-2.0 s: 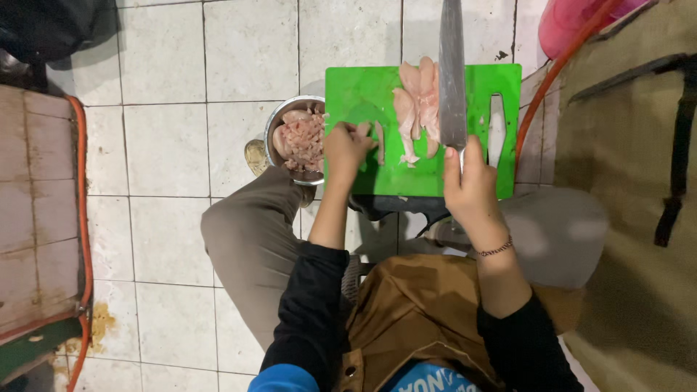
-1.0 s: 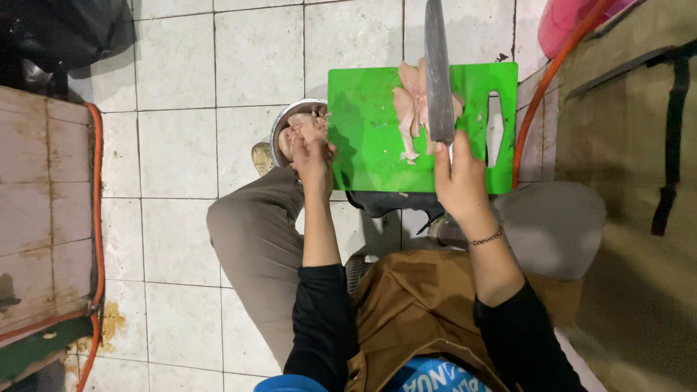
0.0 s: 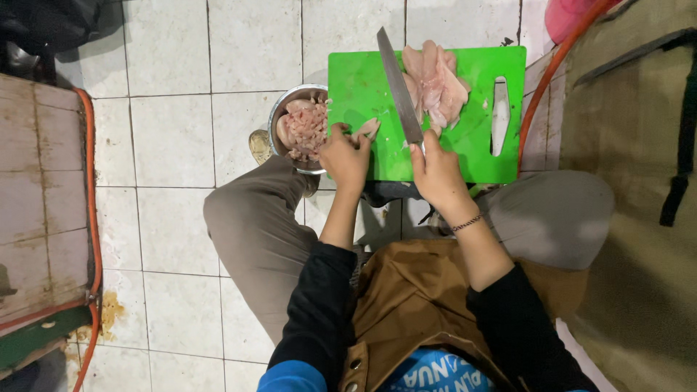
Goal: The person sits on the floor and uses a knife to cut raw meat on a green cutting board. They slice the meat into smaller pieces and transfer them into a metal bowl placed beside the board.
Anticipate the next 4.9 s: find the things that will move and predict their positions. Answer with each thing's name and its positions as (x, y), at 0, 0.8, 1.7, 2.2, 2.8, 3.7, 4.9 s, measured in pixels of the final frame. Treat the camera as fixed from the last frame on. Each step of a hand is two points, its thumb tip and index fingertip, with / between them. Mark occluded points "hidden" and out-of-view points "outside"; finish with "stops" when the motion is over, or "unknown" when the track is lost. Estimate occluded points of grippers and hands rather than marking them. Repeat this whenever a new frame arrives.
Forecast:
large kitchen knife: (405, 109) (392, 132) (368, 118) (379, 147) (377, 151) (375, 149) (353, 165)
left hand: (361, 140)/(346, 129) (365, 144)/(358, 131) (368, 135)/(364, 128) (364, 139)/(358, 131) (357, 138)/(355, 134) (350, 146)/(344, 137) (347, 155)/(342, 149)
right hand: (414, 147)/(419, 142) (403, 165)/(409, 161) (386, 152)/(391, 145) (393, 181)/(401, 175) (395, 186)/(401, 183) (390, 187)/(397, 179) (370, 200)/(379, 198)

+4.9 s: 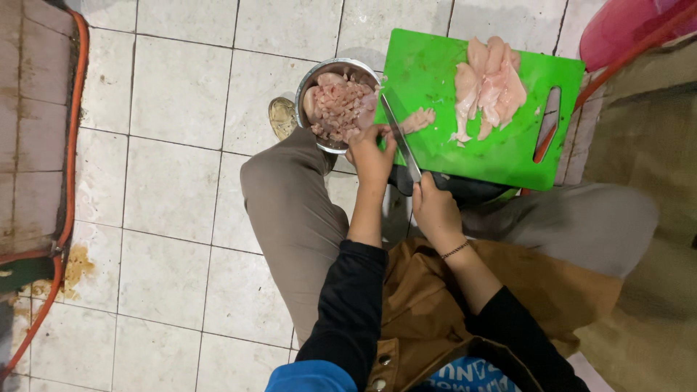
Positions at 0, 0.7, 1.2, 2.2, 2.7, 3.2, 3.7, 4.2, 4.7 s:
large kitchen knife: (404, 147) (420, 136) (452, 119) (572, 95) (647, 99) (607, 101) (559, 98) (524, 107) (443, 104)
small raw meat strip: (405, 125) (423, 117) (433, 122) hidden hidden hidden hidden hidden hidden
long raw meat strip: (465, 95) (465, 95) (465, 95) (465, 95) (452, 95) (432, 67) (426, 82) (434, 83) (432, 80)
left hand: (392, 136)/(388, 129) (397, 125)/(391, 120) (435, 124)/(431, 101) (411, 85)/(414, 77) (445, 88)/(437, 89) (429, 69)/(425, 66) (426, 115)/(412, 116) (411, 76)/(412, 53) (419, 84)/(414, 66)
right hand: (417, 186)/(423, 185) (430, 169)/(436, 163) (455, 159)/(459, 165) (550, 145)/(540, 157) (612, 155)/(594, 163) (582, 151)/(566, 157) (546, 146)/(533, 154) (521, 145)/(514, 152) (439, 147)/(441, 146)

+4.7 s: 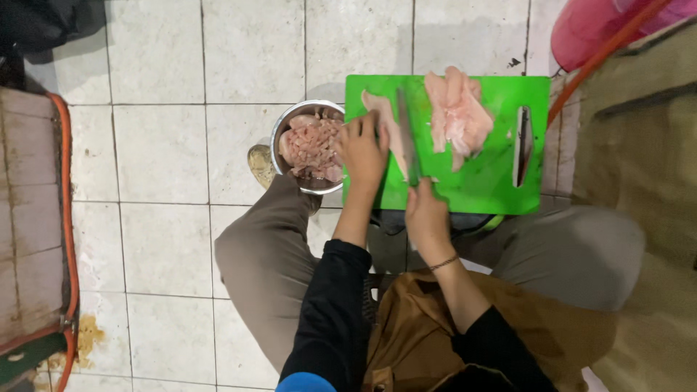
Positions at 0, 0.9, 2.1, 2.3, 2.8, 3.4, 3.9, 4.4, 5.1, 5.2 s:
large kitchen knife: (409, 147) (400, 148) (403, 166) (400, 117) (394, 148) (391, 136) (389, 132) (394, 147) (384, 130) (384, 109)
left hand: (383, 129)/(375, 113) (386, 126)/(379, 117) (387, 128)/(381, 119) (386, 128)/(379, 119) (382, 126)/(376, 118) (383, 128)/(377, 120) (384, 130)/(380, 122) (367, 111)/(363, 103) (372, 108)/(369, 96) (371, 107)/(367, 97)
right hand: (412, 191)/(414, 188) (406, 187)/(412, 189) (410, 202)/(414, 201) (403, 157)/(411, 159) (398, 184)/(406, 179) (394, 174)/(402, 164) (392, 175)/(402, 158) (398, 189)/(407, 182) (384, 166)/(394, 156) (379, 149)/(389, 141)

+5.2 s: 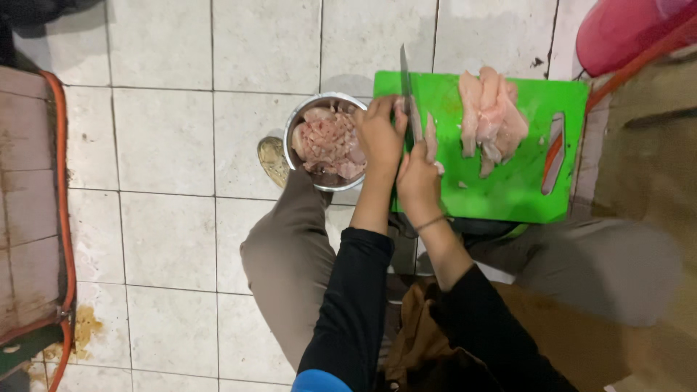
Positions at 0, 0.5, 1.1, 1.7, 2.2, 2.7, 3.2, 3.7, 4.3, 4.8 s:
large kitchen knife: (413, 109) (427, 176) (514, 183) (523, 179) (411, 189) (411, 186) (414, 185) (420, 184) stops
long raw meat strip: (417, 124) (415, 124) (420, 132) (400, 160) (375, 170) (377, 172) (376, 171) (387, 180) (380, 206) (361, 220)
left hand: (399, 107)/(396, 95) (400, 103)/(394, 96) (413, 120)/(397, 112) (386, 134)/(375, 132) (349, 158)/(330, 154) (341, 176)/(317, 164) (359, 189)/(354, 180) (366, 199)/(361, 193) (364, 221)/(356, 212) (334, 237)/(333, 229)
right hand: (406, 152)/(415, 143) (429, 222)/(437, 224) (506, 236)/(508, 226) (511, 236)/(505, 227) (429, 222)/(429, 218) (430, 228)/(431, 218) (433, 226)/(434, 215) (437, 225)/(437, 212) stops

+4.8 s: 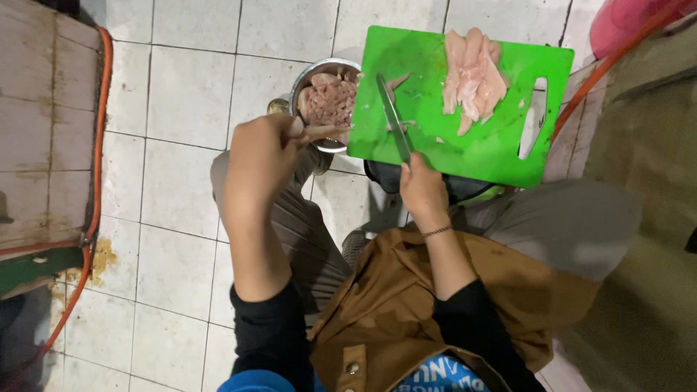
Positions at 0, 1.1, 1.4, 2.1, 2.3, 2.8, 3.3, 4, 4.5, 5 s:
large kitchen knife: (396, 128) (423, 139) (484, 112) (474, 104) (473, 101) (475, 97) (480, 99) (444, 120) (425, 128) (422, 119)
long raw meat strip: (321, 132) (341, 140) (379, 115) (385, 90) (381, 90) (389, 82) (411, 84) (402, 111) (413, 107) (415, 113)
left hand: (294, 142)/(296, 137) (338, 124)/(333, 124) (363, 125)/(386, 109) (388, 93)/(375, 97) (387, 91)/(370, 92) (386, 98)/(378, 70) (408, 96)/(405, 63) (373, 121)/(379, 103) (414, 113)/(412, 98) (413, 109)/(412, 100)
right hand: (408, 166)/(412, 160) (432, 175)/(435, 180) (482, 159)/(488, 165) (475, 151)/(474, 162) (476, 151)/(476, 163) (476, 147)/(474, 157) (479, 149)/(481, 163) (445, 161)/(447, 170) (425, 167)/(430, 166) (421, 160)/(429, 152)

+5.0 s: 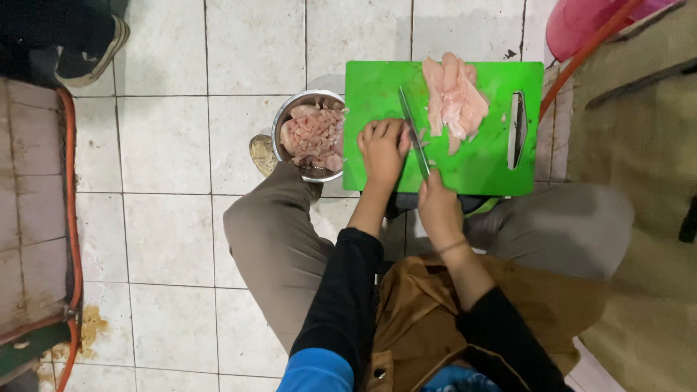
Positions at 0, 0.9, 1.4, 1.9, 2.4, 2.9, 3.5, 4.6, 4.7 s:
large kitchen knife: (417, 142) (409, 148) (403, 151) (400, 143) (400, 147) (387, 128) (388, 129) (385, 140) (384, 139)
long raw meat strip: (408, 135) (400, 136) (391, 140) (389, 139) (379, 140) (382, 140) (384, 142) (379, 139) (377, 140)
left hand: (406, 132)/(403, 123) (396, 129)/(393, 123) (386, 136)/(381, 128) (387, 137)/(382, 129) (361, 155)/(358, 132) (379, 143)/(377, 130) (383, 144)/(377, 132) (375, 146)/(369, 137) (376, 145)/(370, 134)
right hand: (424, 182)/(429, 172) (417, 189)/(421, 185) (410, 194)/(416, 188) (410, 183)/(413, 175) (407, 189)/(414, 182) (395, 169)/(400, 162) (395, 169)/(405, 159) (398, 182)/(406, 173) (396, 183)/(403, 175)

